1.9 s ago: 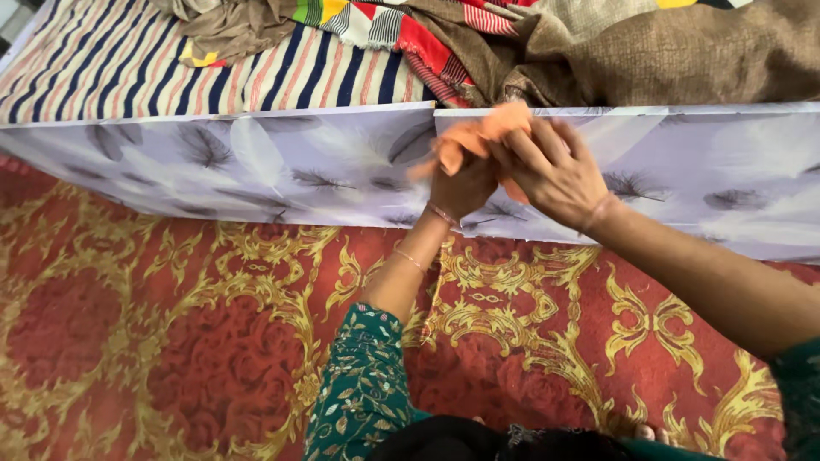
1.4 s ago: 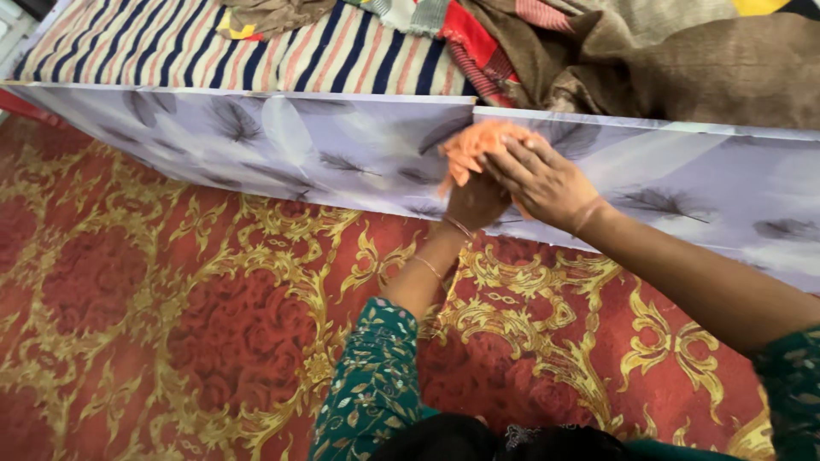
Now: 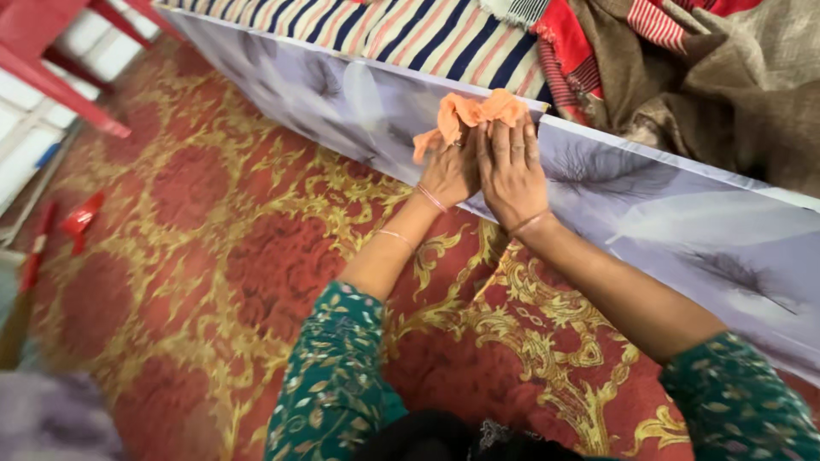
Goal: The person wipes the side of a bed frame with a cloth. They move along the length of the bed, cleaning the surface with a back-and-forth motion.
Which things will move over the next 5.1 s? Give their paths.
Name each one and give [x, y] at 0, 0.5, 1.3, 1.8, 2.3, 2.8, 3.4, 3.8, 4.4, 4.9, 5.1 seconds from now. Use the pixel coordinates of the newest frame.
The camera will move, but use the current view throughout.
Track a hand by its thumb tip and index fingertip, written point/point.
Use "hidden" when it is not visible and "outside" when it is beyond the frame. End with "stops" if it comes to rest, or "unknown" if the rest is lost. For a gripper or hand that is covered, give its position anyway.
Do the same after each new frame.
orange cloth: [474, 113] [572, 223] [558, 245] [554, 168] [513, 249] [525, 272] [555, 133] [506, 83] [449, 122] [448, 219] [449, 253]
left hand: [483, 159]/[479, 118] [536, 241]/[568, 236] [525, 246]/[542, 239] [537, 206]/[549, 183] [481, 252]/[502, 245] [508, 271]/[526, 263] [547, 174]/[548, 149] [519, 139]/[501, 99] [456, 172]/[455, 146] [434, 238]/[450, 219] [434, 257]/[452, 243]
right hand: [485, 165]/[485, 127] [590, 274]/[590, 234] [587, 282]/[576, 252] [574, 205]/[560, 175] [544, 282]/[529, 260] [557, 294]/[541, 272] [582, 185]/[569, 152] [525, 148]/[515, 100] [484, 167]/[464, 135] [478, 256]/[460, 223] [482, 279]/[462, 248]

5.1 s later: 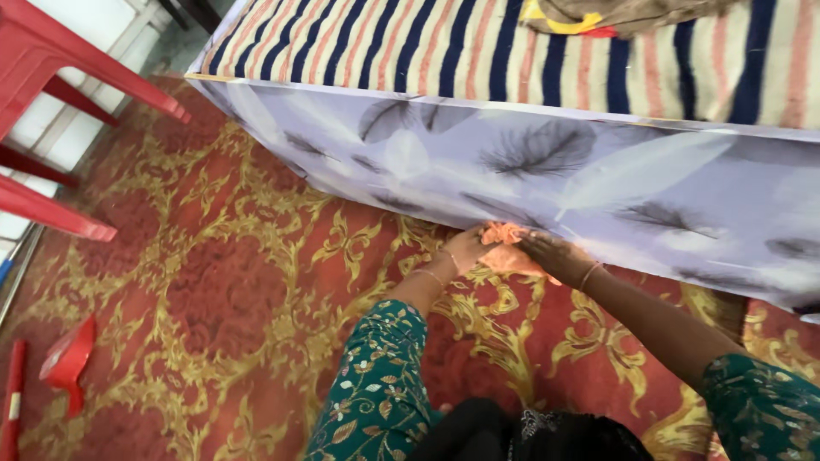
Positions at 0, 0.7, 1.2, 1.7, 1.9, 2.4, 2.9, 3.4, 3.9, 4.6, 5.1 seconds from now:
orange cloth: [505, 246] [522, 192] [503, 118] [463, 197] [481, 230] [546, 184] [592, 215] [550, 251] [693, 204] [701, 274] [695, 261]
left hand: [487, 252]/[505, 236] [508, 222]/[513, 191] [511, 165]/[495, 129] [479, 228]/[473, 213] [470, 257]/[479, 229] [524, 216]/[538, 187] [565, 228]/[584, 214] [525, 274]/[544, 251] [656, 226]/[683, 196] [645, 272]/[657, 262] [640, 272]/[679, 254]
right hand: [547, 269]/[521, 240] [554, 221]/[527, 202] [512, 161]/[491, 136] [492, 226]/[478, 205] [516, 249]/[494, 231] [582, 211]/[555, 196] [628, 247]/[607, 223] [588, 265]/[562, 251] [729, 228]/[692, 207] [745, 306]/[724, 283] [736, 291]/[712, 265]

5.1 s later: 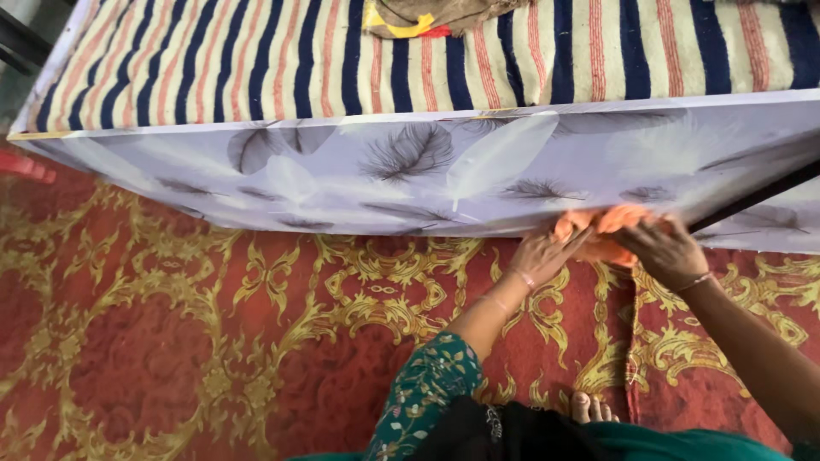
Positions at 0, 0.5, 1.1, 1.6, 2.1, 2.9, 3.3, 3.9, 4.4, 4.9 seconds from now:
orange cloth: [602, 228] [805, 95] [594, 273] [562, 255] [575, 172] [521, 263] [438, 191] [400, 190] [431, 241] [323, 164]
left hand: [557, 250]/[586, 225] [755, 160]/[788, 129] [545, 258]/[584, 253] [513, 254]/[533, 236] [536, 202]/[552, 175] [499, 285]/[504, 265] [451, 215]/[426, 190] [396, 211]/[396, 191] [404, 268]/[415, 245] [345, 197]/[314, 173]
right hand: [643, 248]/[618, 228] [784, 142]/outside [606, 298]/[603, 275] [592, 284]/[572, 257] [595, 201]/[572, 184] [550, 281]/[529, 264] [470, 218]/[443, 207] [431, 212]/[407, 201] [452, 248]/[442, 238] [353, 192]/[324, 181]

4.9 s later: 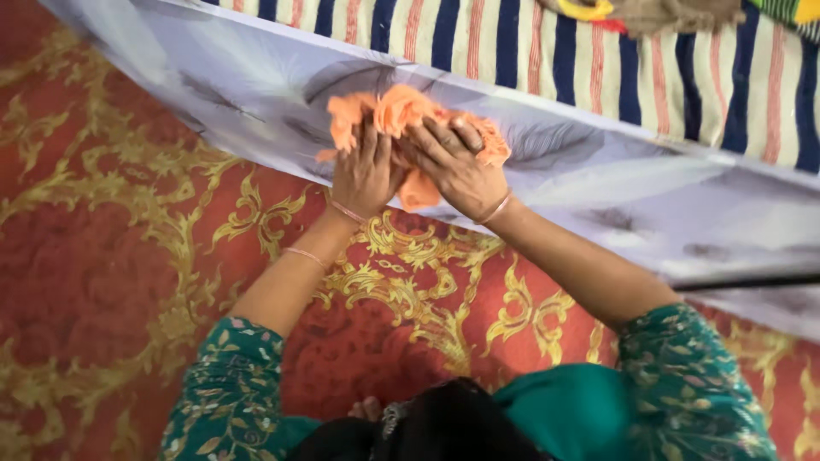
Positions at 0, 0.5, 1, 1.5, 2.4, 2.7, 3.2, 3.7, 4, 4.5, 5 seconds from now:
orange cloth: [404, 122] [349, 99] [331, 96] [331, 177] [465, 316] [513, 274] [555, 231] [483, 296] [486, 302] [595, 238] [529, 293]
left hand: [403, 168]/[382, 127] [353, 153]/[331, 104] [342, 146]/[312, 93] [349, 204]/[321, 174] [454, 366]/[458, 319] [479, 309]/[492, 283] [530, 268]/[541, 231] [447, 288]/[465, 281] [439, 312]/[463, 299] [543, 265]/[570, 239] [484, 291]/[508, 287]
right hand: [431, 170]/[404, 143] [382, 152]/[348, 121] [357, 145]/[323, 117] [345, 213]/[320, 193] [500, 339]/[471, 319] [542, 302]/[510, 284] [556, 264]/[548, 251] [511, 323]/[497, 302] [499, 314]/[489, 301] [585, 264]/[576, 248] [555, 313]/[546, 301]

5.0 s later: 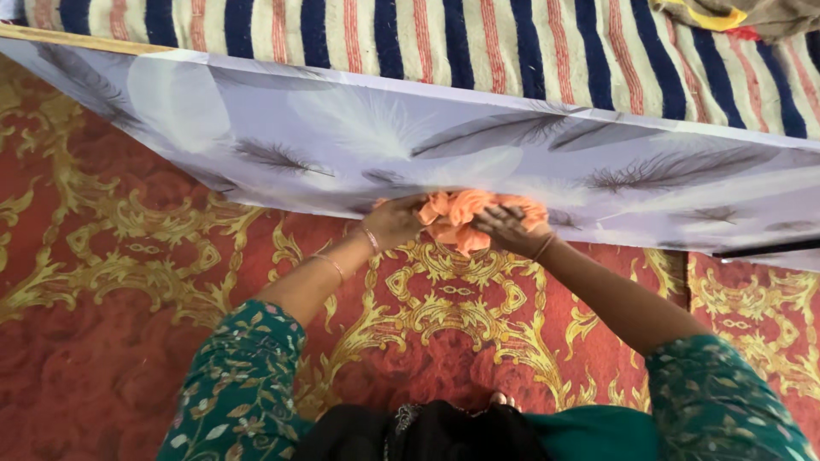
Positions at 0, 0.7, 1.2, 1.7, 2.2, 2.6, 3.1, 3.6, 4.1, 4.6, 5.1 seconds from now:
orange cloth: [459, 214] [471, 189] [540, 121] [445, 226] [385, 214] [404, 212] [375, 159] [248, 186] [260, 246] [191, 133] [196, 156]
left hand: [417, 221]/[438, 212] [442, 218]/[455, 182] [500, 152]/[526, 121] [400, 230]/[417, 221] [343, 238]/[345, 224] [369, 239]/[380, 212] [347, 191]/[354, 152] [242, 210]/[228, 172] [238, 284]/[243, 257] [217, 205]/[158, 151] [222, 202]/[174, 167]
right hand: [485, 228]/[476, 218] [494, 208]/[478, 197] [525, 152]/[527, 135] [474, 231]/[455, 222] [415, 227]/[393, 215] [434, 226]/[411, 212] [383, 190]/[370, 180] [255, 211]/[236, 205] [295, 260]/[274, 250] [219, 197]/[200, 174] [211, 197]/[199, 182]

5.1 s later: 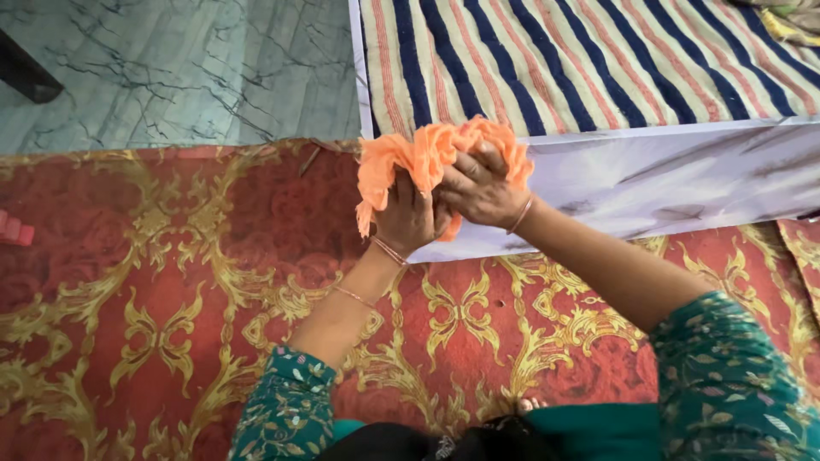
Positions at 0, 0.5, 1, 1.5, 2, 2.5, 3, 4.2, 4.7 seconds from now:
orange cloth: [433, 156] [434, 220] [460, 201] [473, 164] [389, 112] [397, 140] [385, 208] [382, 144] [383, 171]
left hand: [444, 200]/[422, 167] [422, 241]/[431, 227] [450, 222]/[462, 197] [461, 195]/[476, 161] [395, 184]/[385, 120] [385, 193]/[386, 123] [384, 225]/[396, 199] [374, 125]/[379, 84] [373, 169]/[376, 151]
right hand: [444, 194]/[434, 181] [465, 240]/[446, 230] [469, 226]/[458, 213] [482, 197]/[473, 187] [382, 168]/[370, 146] [360, 179]/[360, 131] [384, 228]/[388, 202] [395, 168]/[380, 157] [367, 179]/[371, 156]

